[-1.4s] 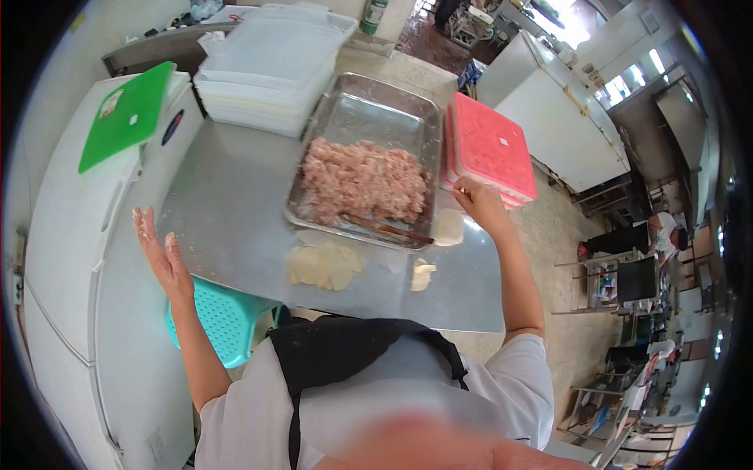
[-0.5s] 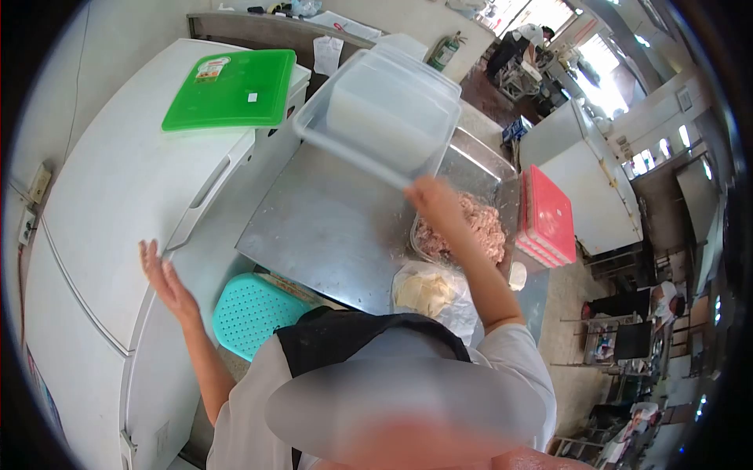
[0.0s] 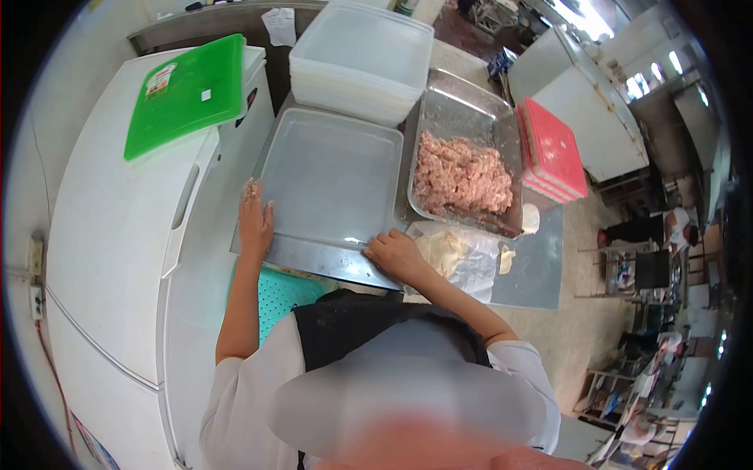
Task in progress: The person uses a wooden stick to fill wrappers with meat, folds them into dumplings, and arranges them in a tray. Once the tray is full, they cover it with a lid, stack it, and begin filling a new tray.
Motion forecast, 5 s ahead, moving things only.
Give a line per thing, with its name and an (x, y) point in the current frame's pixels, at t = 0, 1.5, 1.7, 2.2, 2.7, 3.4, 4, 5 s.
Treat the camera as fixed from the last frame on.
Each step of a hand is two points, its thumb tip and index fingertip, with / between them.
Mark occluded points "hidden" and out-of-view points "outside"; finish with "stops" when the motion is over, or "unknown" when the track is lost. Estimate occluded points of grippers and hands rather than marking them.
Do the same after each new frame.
flat wooden stick: (482, 220) (482, 220) (482, 220) (482, 220) (482, 220) (472, 215) (469, 217) (450, 216)
thin clear plastic sheet: (456, 258) (453, 266) (444, 269) (436, 264) (448, 264) stops
loose pile of yellow wrappers: (442, 251) (458, 263) (457, 263) (458, 259) (462, 261) (444, 251) stops
dumpling wrapper with meat filling: hidden (471, 258) (444, 257) (423, 252) (439, 247) (462, 238) (441, 237) (421, 189)
left hand: (270, 204)/(260, 181) (468, 242)/(460, 239) (441, 245)/(435, 232) (421, 264)/(419, 256) (465, 262)/(465, 250) (458, 247)/(459, 239) (447, 241)/(441, 229) (409, 174)/(418, 170)
right hand: (369, 255)/(377, 250) (483, 254)/(476, 241) (479, 263)/(475, 248) (480, 270)/(476, 258) (481, 270)/(481, 263) (498, 224)/(495, 214) (491, 225)/(491, 225) (469, 220)/(474, 223)

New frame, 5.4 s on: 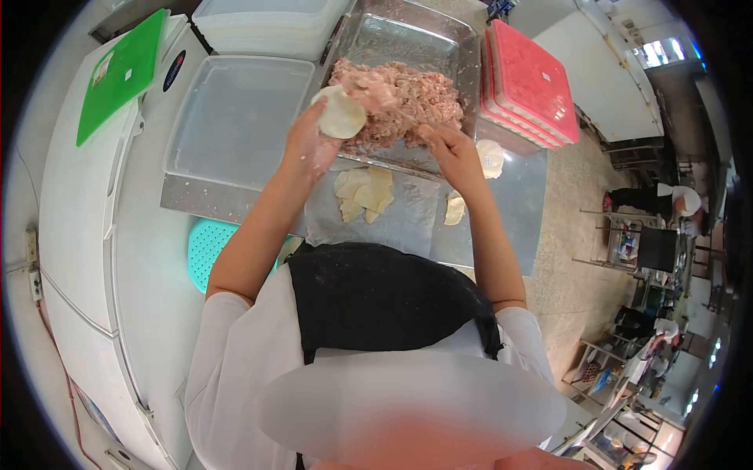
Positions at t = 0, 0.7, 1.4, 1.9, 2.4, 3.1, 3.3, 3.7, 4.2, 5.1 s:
flat wooden stick: (402, 120) (415, 130) (428, 117) (444, 130) (434, 109) (443, 143) (459, 159) (406, 169) (399, 132) (350, 147)
dumpling wrapper with meat filling: (339, 113) (379, 108) (398, 113) (411, 120) (365, 112) (285, 80) (302, 67) (298, 78) stops
dumpling wrapper with meat filling: hidden hidden hidden hidden hidden hidden hidden hidden (362, 175) (335, 172)
left hand: (320, 96)/(338, 92) (355, 80)/(380, 79) (413, 129)/(409, 108) (432, 144)/(430, 109) (380, 132)/(375, 100) (289, 87)/(286, 72) (306, 76)/(296, 58) (303, 86)/(293, 71) (357, 186)/(361, 172) (326, 169)/(337, 163)
right hand: (422, 135)/(421, 137) (470, 160)/(469, 148) (478, 143)/(467, 131) (496, 155)/(486, 148) (487, 141)/(483, 127) (450, 172)/(453, 161) (459, 193)/(461, 187) (427, 183)/(437, 190) (421, 138)/(425, 143) (371, 156)/(378, 155)

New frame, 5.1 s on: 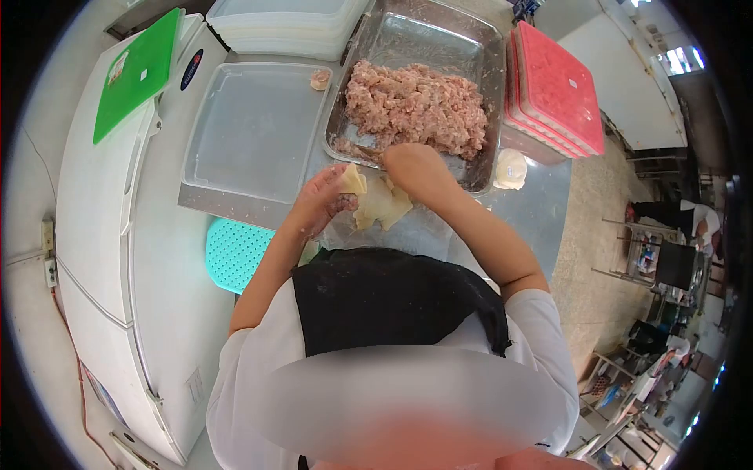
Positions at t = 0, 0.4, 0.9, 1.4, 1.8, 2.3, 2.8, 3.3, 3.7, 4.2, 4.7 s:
flat wooden stick: (369, 153) (396, 143) (376, 154) (416, 115) (474, 145) (500, 150) (461, 135) (449, 125) (465, 129) (453, 128) (440, 146)
dumpling wrapper with meat filling: (352, 181) (348, 183) (348, 193) (355, 110) (407, 126) (433, 121) (414, 113) (410, 103) (441, 123) (403, 114) (383, 130)
left hand: (342, 178)/(354, 172) (339, 192)/(347, 177) (343, 200)/(344, 192) (351, 104)/(361, 96) (394, 126)/(405, 110) (422, 102)/(428, 95) (378, 94)/(409, 78) (386, 74)/(417, 75) (457, 148)/(465, 113) (415, 132)/(404, 103) (396, 159)/(395, 115)
right hand: (389, 164)/(397, 164) (418, 148)/(429, 150) (395, 159)/(407, 160) (435, 128)/(423, 144) (487, 153)/(466, 162) (516, 163)/(494, 165) (489, 158)/(486, 143) (491, 149)/(486, 143) (510, 161)/(499, 150) (490, 151)/(488, 142) (486, 175)/(486, 158)

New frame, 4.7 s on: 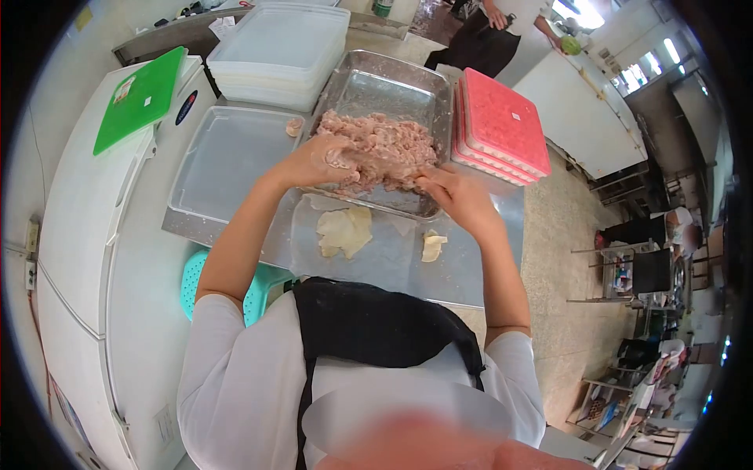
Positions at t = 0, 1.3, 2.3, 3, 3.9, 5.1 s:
flat wooden stick: (386, 166) (392, 224) (387, 196) (388, 182) (361, 170) (396, 163)
dumpling wrapper with meat filling: (341, 157) (283, 120) (281, 128) stops
dumpling wrapper with meat filling: hidden hidden (346, 217) (309, 191) (326, 147) (362, 156)
left hand: (352, 180)/(352, 146) (283, 129)/(279, 106) (337, 226)/(336, 220) (293, 187)/(303, 180) (290, 124)/(330, 126) (371, 170)/(363, 158)
right hand: (425, 184)/(425, 173) (396, 253)/(394, 252) (407, 204)/(408, 206) (410, 191)/(414, 194) (383, 190)/(382, 180) (433, 179)/(431, 172)

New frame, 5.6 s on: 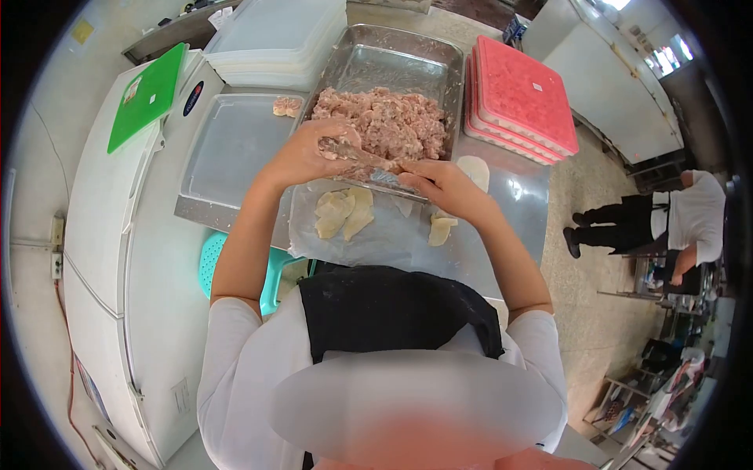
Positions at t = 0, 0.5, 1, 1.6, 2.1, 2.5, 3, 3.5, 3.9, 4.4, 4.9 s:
flat wooden stick: (365, 157) (290, 152) (363, 176) (393, 188) (391, 185) (396, 172) (398, 167) (392, 146) (367, 166) (388, 155) (429, 154)
dumpling wrapper with meat filling: (333, 148) (260, 140) (251, 123) (266, 119) stops
dumpling wrapper with meat filling: hidden hidden hidden hidden (334, 206) (348, 204) (318, 191) (335, 134) (358, 133) (361, 120) (366, 126)
left hand: (351, 167)/(355, 141) (272, 163)/(269, 142) (252, 132)/(250, 115) (268, 131)/(265, 112) (266, 208)/(264, 194) (356, 212)/(354, 199) (309, 182)/(317, 173) (329, 139)/(335, 136) (341, 120)/(366, 121) (320, 97)/(360, 94) (345, 97)/(369, 97)
right hand: (406, 182)/(405, 176) (321, 172)/(326, 157) (370, 214)/(374, 204) (418, 207)/(429, 217) (419, 191)/(421, 194) (424, 175)/(428, 176) (409, 168)/(423, 176) (396, 158)/(388, 167) (374, 161)/(358, 168) (402, 176)/(400, 169) (436, 183)/(436, 176)

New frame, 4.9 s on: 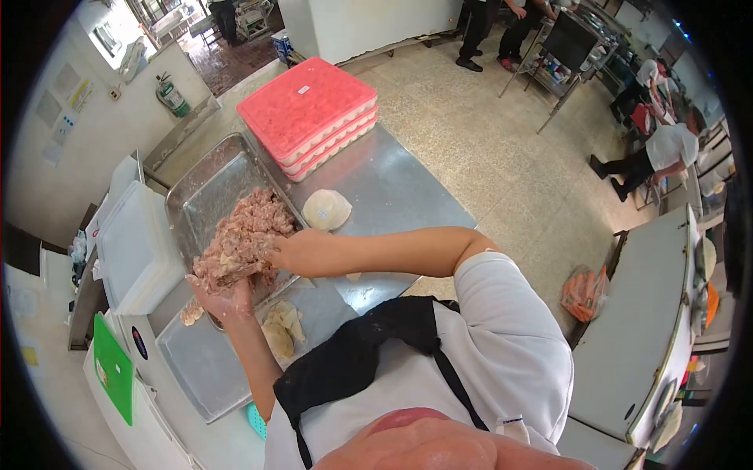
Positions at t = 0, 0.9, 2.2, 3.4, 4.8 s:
flat wooden stick: (261, 251) (250, 251) (235, 295) (279, 273) (269, 263)
dumpling wrapper with meat filling: (224, 270) (229, 272) (177, 364) (179, 323) (179, 323)
round yellow dumpling wrapper: hidden hidden hidden (273, 318) (245, 338)
left hand: (191, 274)/(205, 253) (244, 271)/(231, 262) (188, 368)/(177, 358) (279, 328)/(275, 321) (244, 344)/(245, 335)
right hand: (285, 262)/(282, 256) (284, 238)/(278, 236) (266, 314)/(265, 303) (297, 268)/(300, 266) (278, 255)/(291, 249)

